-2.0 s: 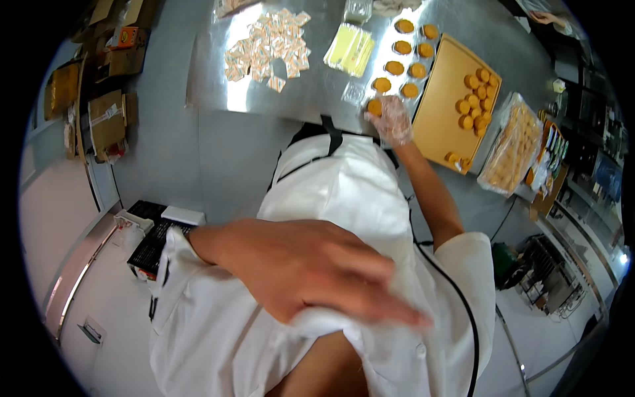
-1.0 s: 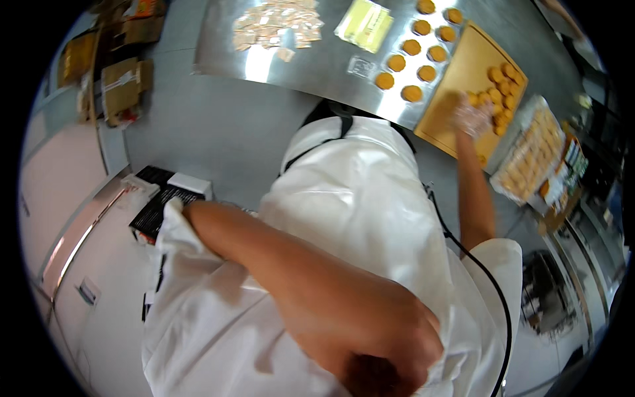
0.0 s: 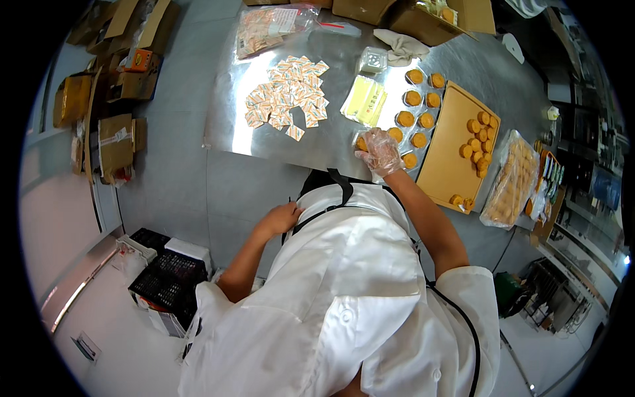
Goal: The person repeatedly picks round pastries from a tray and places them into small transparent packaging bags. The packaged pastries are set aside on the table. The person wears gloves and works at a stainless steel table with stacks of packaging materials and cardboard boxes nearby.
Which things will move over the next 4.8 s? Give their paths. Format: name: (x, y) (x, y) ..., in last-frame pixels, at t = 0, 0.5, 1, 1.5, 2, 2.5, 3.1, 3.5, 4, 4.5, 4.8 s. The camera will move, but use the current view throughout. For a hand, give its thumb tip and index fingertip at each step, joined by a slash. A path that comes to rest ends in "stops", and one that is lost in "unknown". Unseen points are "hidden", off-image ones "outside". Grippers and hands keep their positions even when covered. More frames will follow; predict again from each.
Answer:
translucent pale yellow packaging bag: hidden hidden (360, 96) (360, 95) (353, 93) (356, 96) (362, 91) (383, 96) (372, 105) (365, 119) (345, 117)
left hand: (303, 209)/(292, 216) (345, 103)/(334, 98) (359, 99)/(347, 86) (354, 89)/(346, 96) (349, 92)/(345, 95) (356, 97)/(348, 102) (359, 84)/(358, 84) (375, 94)/(375, 96) (352, 99)/(345, 117) (340, 102)/(341, 91) (327, 98)/(330, 90)
right hand: (361, 152)/(365, 134) (399, 141)/(401, 134) (415, 150)/(418, 147) (400, 136)/(401, 130) (394, 133)/(396, 128) (367, 107)/(369, 108) (397, 130)/(398, 118) (399, 113)/(399, 113) (387, 125)/(387, 129) (393, 118)/(381, 118) (357, 146)/(359, 108)

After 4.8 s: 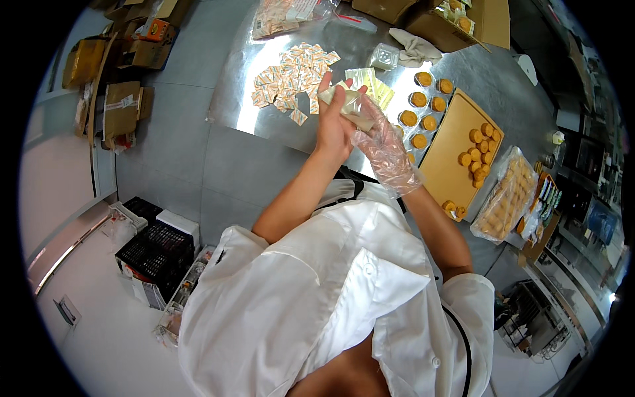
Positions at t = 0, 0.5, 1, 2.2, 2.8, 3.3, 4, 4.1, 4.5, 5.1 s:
round golden pastry: (366, 135) (366, 135) (363, 134) (380, 125) (382, 126) (392, 122) (400, 123) (399, 124) (395, 122) (390, 122)
small clear plastic tray: (365, 136) (365, 136) (361, 135) (381, 129) (383, 129) (394, 125) (404, 128) (404, 129) (398, 126) (398, 125)
translucent pale yellow packaging bag: (347, 105) (321, 120) (321, 117) (344, 101) (348, 101) (358, 95) (367, 93) (367, 94) (372, 98) (376, 94)
left hand: (333, 84)/(337, 78) (293, 98)/(310, 99) (292, 96)/(314, 93) (331, 79)/(346, 67) (339, 81)/(355, 66) (336, 74)/(356, 58) (355, 81)/(367, 62) (356, 83)/(369, 64) (366, 89)/(391, 84) (388, 100)/(401, 98)
right hand: (355, 134)/(363, 98) (369, 141)/(378, 120) (359, 144)/(366, 125) (373, 140)/(399, 103) (367, 144)/(400, 110) (373, 137)/(408, 105) (383, 138)/(418, 106) (382, 140)/(417, 107) (383, 143)/(417, 100) (407, 144)/(430, 111)

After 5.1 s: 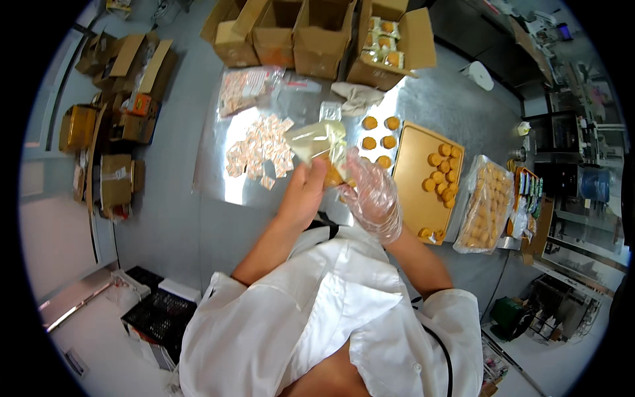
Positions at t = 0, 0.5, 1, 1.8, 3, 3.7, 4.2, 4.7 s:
round golden pastry: (330, 171) (325, 157) (319, 179) (258, 203) (360, 171) (431, 108) stops
small clear plastic tray: (330, 173) (323, 160) (312, 182) (259, 204) (361, 170) hidden hidden hidden
translucent pale yellow packaging bag: (321, 149) (324, 153) (322, 182) (261, 204) (363, 172) (431, 109) stops
translucent pale yellow packaging bag: hidden hidden hidden hidden (313, 140) (313, 140) (310, 140) (328, 145)
left hand: (315, 155)/(332, 148) (313, 159)/(350, 154) (286, 163)/(304, 158) (235, 202)/(250, 196) (338, 153)/(356, 157) (301, 167)/(291, 168) (313, 148)/(292, 141) (325, 148)/(323, 146)
right hand: (343, 186)/(348, 154) (347, 172)/(348, 157) (323, 186)/(330, 180) (294, 164)/(290, 159) (377, 170)/(373, 175) (441, 123)/(439, 127) (395, 165)/(397, 162) (344, 156)/(348, 153)

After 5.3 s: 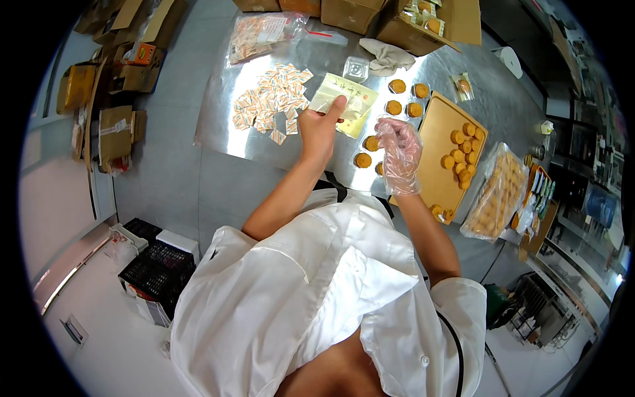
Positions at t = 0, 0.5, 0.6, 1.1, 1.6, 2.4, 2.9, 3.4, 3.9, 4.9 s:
round pastry in clear tray: (363, 160) (363, 160) (363, 160) (363, 160) (363, 160) (361, 162) (357, 156) (363, 155) (358, 131) (325, 130)
translucent pale yellow packaging bag: (331, 98) (354, 111) (351, 109) (341, 107) (347, 114) (312, 142) (315, 136) (333, 118) (331, 115) (314, 123)
left hand: (344, 100)/(342, 99) (362, 110)/(358, 104) (358, 106)/(354, 99) (351, 102)/(348, 97) (326, 100)/(340, 85) (291, 123)/(302, 121) (296, 115)/(312, 103) (315, 100)/(335, 78) (320, 99)/(334, 79) (324, 110)/(345, 98)
right hand: (385, 127)/(383, 122) (382, 119)/(386, 115) (382, 119)/(384, 117) (366, 128)/(372, 122) (355, 138)/(356, 111) (360, 174)/(356, 159) (354, 166)/(357, 147) (364, 170)/(367, 141) (350, 151)/(371, 115) (348, 142)/(345, 116)

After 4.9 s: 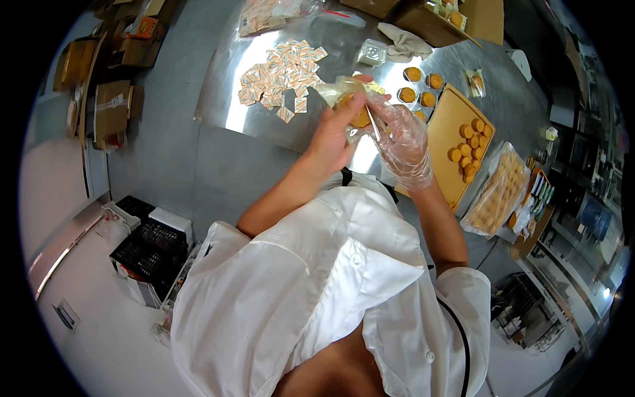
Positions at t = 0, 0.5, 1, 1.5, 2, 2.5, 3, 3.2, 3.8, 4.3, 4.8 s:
round pastry in clear tray: (353, 110) (290, 144) (256, 147) (281, 123) (359, 110) (443, 118) (500, 107) stops
translucent pale yellow packaging bag: (345, 101) (289, 147) (258, 149) (282, 125) (360, 111) (444, 119) (499, 107) stops
translucent pale yellow packaging bag: hidden hidden hidden hidden hidden (365, 96) (365, 96) (365, 96) (365, 95) (387, 111) (358, 77)
small white and orange sachet: hidden (294, 107) (306, 107) (309, 114) (363, 124) hidden hidden hidden hidden hidden hidden
left hand: (351, 89)/(370, 80) (283, 126)/(297, 123) (239, 138)/(255, 131) (258, 113)/(281, 108) (327, 89)/(352, 93) (418, 103)/(424, 103) (340, 120)/(339, 118) (328, 126)/(322, 124) (351, 87)/(344, 83) (378, 106)/(375, 106) (359, 75)/(356, 74)
right hand: (369, 126)/(372, 99) (303, 148)/(298, 123) (310, 112)/(301, 105) (316, 119)/(307, 114) (371, 141)/(364, 129) (445, 131)/(443, 135) (493, 113)/(491, 116) (496, 118)/(492, 120) (439, 148)/(438, 147) (395, 116)/(393, 111) (402, 122)/(401, 114)

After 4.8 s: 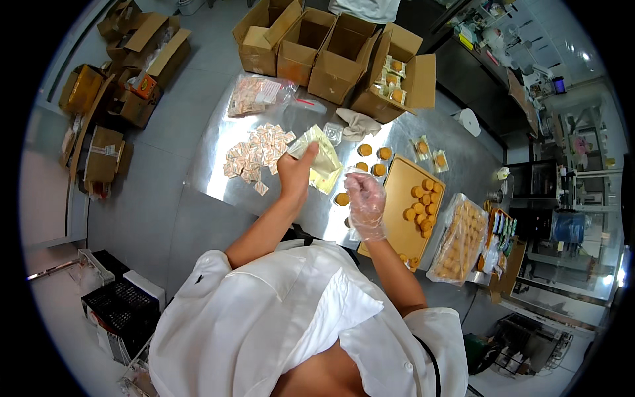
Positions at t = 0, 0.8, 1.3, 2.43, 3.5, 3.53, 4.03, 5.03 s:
translucent pale yellow packaging bag: (314, 149) (338, 157) (322, 164) (312, 183) (303, 183) (303, 184) (304, 185) (323, 171)
left hand: (315, 148)/(314, 148) (329, 158)/(326, 154) (312, 147)/(315, 150) (288, 170)/(307, 161) (280, 165)/(296, 165) (281, 165)/(297, 165) (283, 165)/(300, 164) (304, 160)/(327, 143)
right hand: (349, 180)/(348, 175) (345, 168)/(339, 171) (340, 183)/(330, 165) (317, 205)/(311, 189) (340, 210)/(344, 189) (340, 211)/(344, 190) (334, 208)/(332, 196) (342, 206)/(363, 158)

